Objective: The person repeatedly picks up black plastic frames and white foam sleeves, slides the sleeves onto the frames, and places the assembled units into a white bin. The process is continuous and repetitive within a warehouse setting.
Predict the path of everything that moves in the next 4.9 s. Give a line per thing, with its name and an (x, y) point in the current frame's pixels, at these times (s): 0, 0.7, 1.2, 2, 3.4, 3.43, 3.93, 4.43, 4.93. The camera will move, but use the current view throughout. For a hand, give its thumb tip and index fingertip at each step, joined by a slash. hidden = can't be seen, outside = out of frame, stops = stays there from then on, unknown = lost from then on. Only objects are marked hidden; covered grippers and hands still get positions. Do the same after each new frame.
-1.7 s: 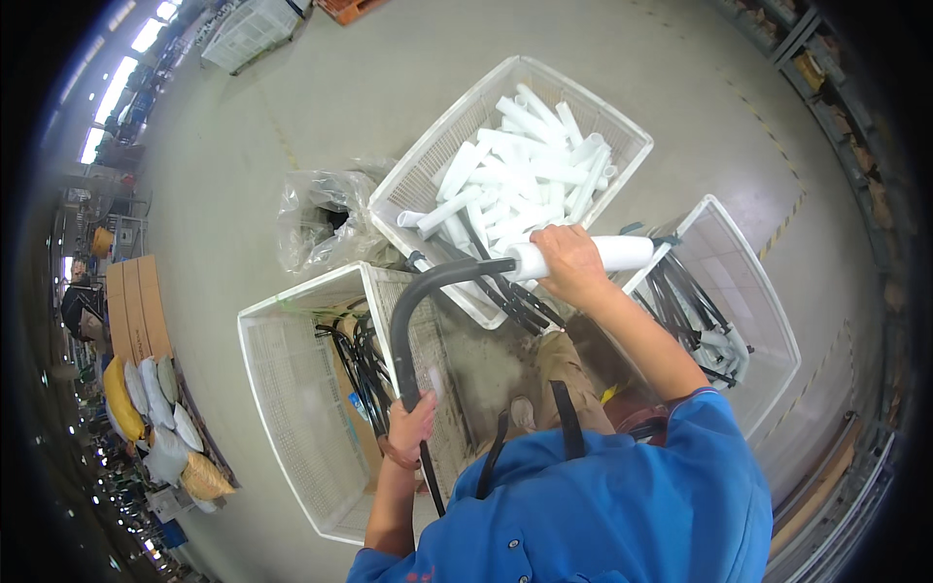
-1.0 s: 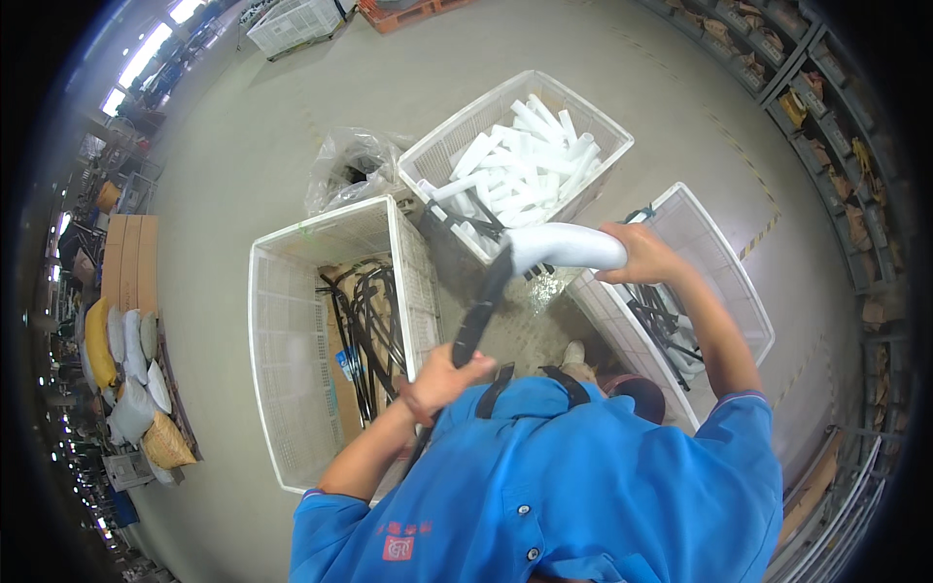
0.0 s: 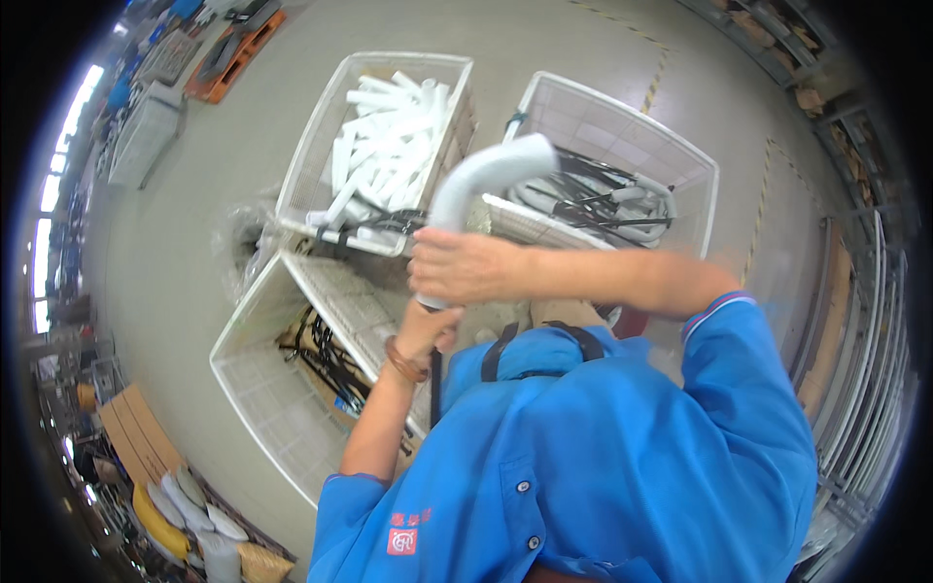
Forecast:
curved black frame: (433, 303) (621, 198) (590, 233) stops
white foam sleeve: (469, 178) (541, 150) (527, 214) stops
curved black frame: (391, 217) (391, 217) (391, 217) (382, 186) (524, 317) (522, 317) (524, 326) (634, 316) (689, 338)
black grip sleeve: hidden hidden hidden hidden (594, 318) (592, 317) (622, 337) (700, 318) (735, 333)
left hand: (460, 307)/(452, 308) (534, 203)/(526, 205) (450, 419)/(448, 423) (504, 461)/(506, 462) (504, 313)/(493, 316) (501, 312)/(491, 315) (506, 324)/(501, 325) (620, 329)/(610, 321) (675, 349)/(661, 337)
right hand: (445, 285)/(431, 277) (631, 187)/(641, 188) (539, 198)/(532, 192) (403, 190)/(410, 187) (595, 326)/(595, 324) (593, 326)/(594, 323) (603, 334)/(603, 329) (679, 323)/(685, 302) (709, 347)/(714, 320)

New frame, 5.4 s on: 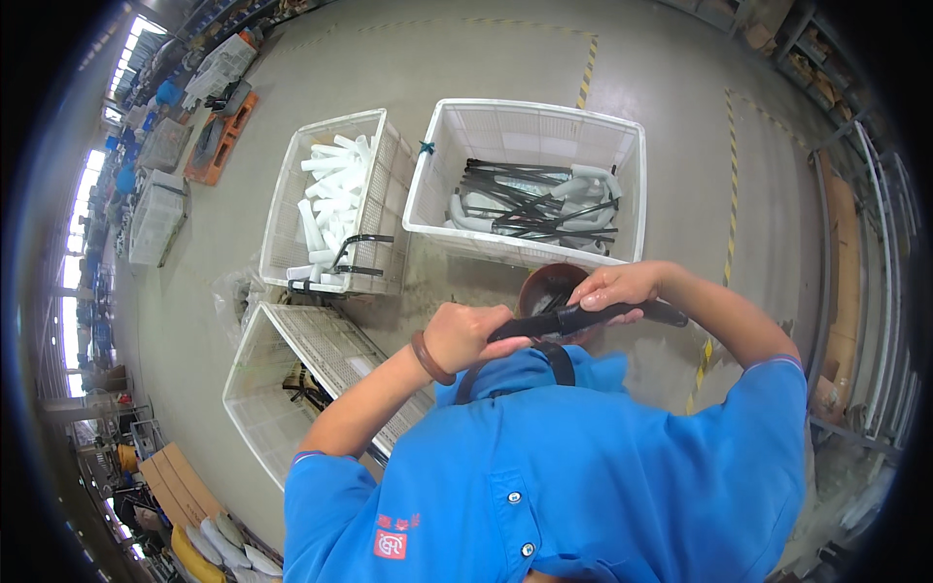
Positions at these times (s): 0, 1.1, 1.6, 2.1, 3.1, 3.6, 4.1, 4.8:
curved black frame: (507, 331) (497, 331) (466, 377) (334, 340) (311, 347) (269, 325) (280, 352) (307, 346)
black grip sleeve: (620, 308) (546, 224) (471, 282) (292, 262) (295, 323) (247, 281) (242, 312) (268, 337)
white foam sleeve: hidden hidden hidden hidden (400, 233) (352, 203) (336, 232) (293, 247)
left hand: (519, 341)/(500, 321) (489, 367)/(490, 365) (455, 373)/(448, 387) (303, 326)/(306, 330) (289, 339)/(306, 328) (245, 314)/(265, 304) (253, 358)/(271, 349) (280, 353)/(284, 351)
right hand: (581, 305)/(584, 324) (581, 236)/(587, 213) (452, 352)/(446, 349) (303, 299)/(300, 296) (381, 227)/(380, 225) (333, 192)/(316, 185) (311, 240)/(288, 230) (252, 271)/(235, 271)

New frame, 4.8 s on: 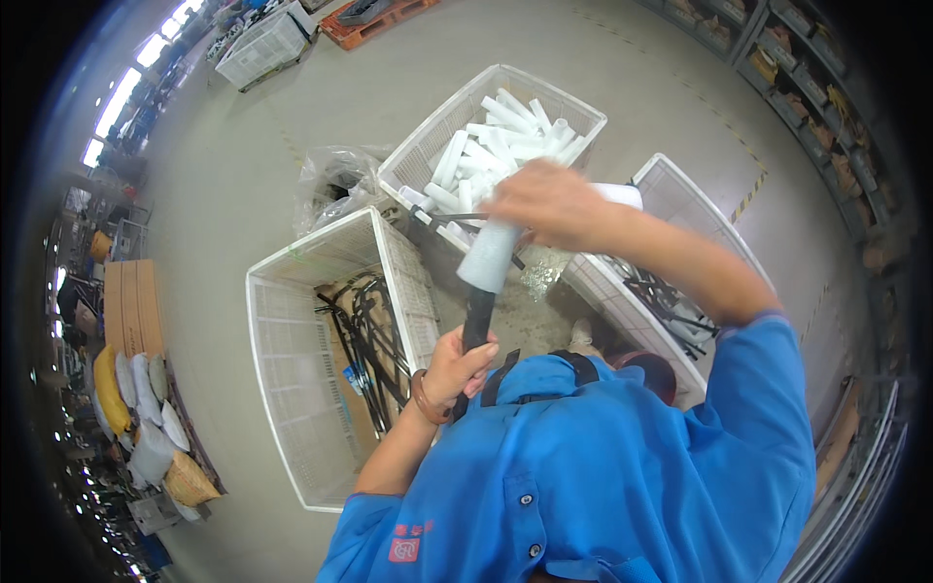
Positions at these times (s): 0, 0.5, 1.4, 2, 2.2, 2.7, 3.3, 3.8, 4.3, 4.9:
curved black frame: (475, 328) (512, 339) (673, 251) (643, 307) stops
white foam sleeve: (525, 211) (544, 254) (605, 151) (607, 270) stops
curved black frame: (464, 217) (464, 217) (464, 217) (464, 217) (491, 239) (549, 226) (587, 363) (486, 385) (484, 383) (599, 362)
black grip sleeve: hidden hidden hidden hidden hidden hidden hidden hidden (612, 393) (691, 408)
left hand: (492, 347)/(492, 343) (540, 350)/(536, 339) (651, 190)/(643, 200) (495, 382)/(494, 388) (539, 375)/(538, 379) (484, 360)/(478, 353) (617, 361)/(622, 345) (532, 365)/(528, 357) (551, 353)/(535, 342) (645, 378)/(641, 360)
right hand: (522, 227)/(505, 211) (598, 219)/(580, 198) (689, 261)/(695, 263) (620, 267)/(617, 256) (534, 235)/(535, 226) (574, 232)/(587, 226) (616, 367)/(631, 349) (617, 396)/(625, 394) (614, 385)/(622, 381) (689, 422)/(696, 409)

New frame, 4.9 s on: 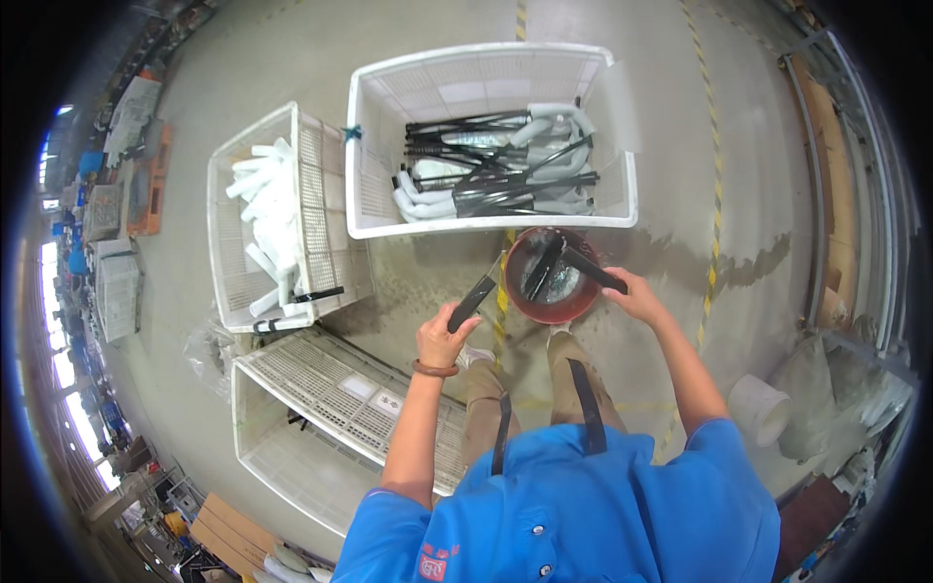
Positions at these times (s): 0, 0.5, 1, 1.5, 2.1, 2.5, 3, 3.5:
curved black frame: (471, 302) (511, 364) (495, 385) (492, 431) (480, 427) (377, 427) (388, 461) (365, 500)
black grip sleeve: (595, 271) (654, 281) (590, 334) (634, 378) (583, 366) (557, 345) (540, 234) (333, 395)
left hand: (477, 317)/(457, 304) (512, 391)/(493, 350) (506, 394)/(481, 366) (500, 433)/(471, 418) (516, 433)/(462, 401) (423, 459)/(411, 423) (453, 503)/(454, 489) (398, 482)/(404, 481)
right hand: (605, 289)/(604, 265) (656, 296)/(647, 271) (602, 349)/(580, 316) (588, 370)/(592, 390) (513, 408)/(500, 391) (554, 398)/(517, 343) (492, 306)/(481, 254) (374, 457)/(368, 456)

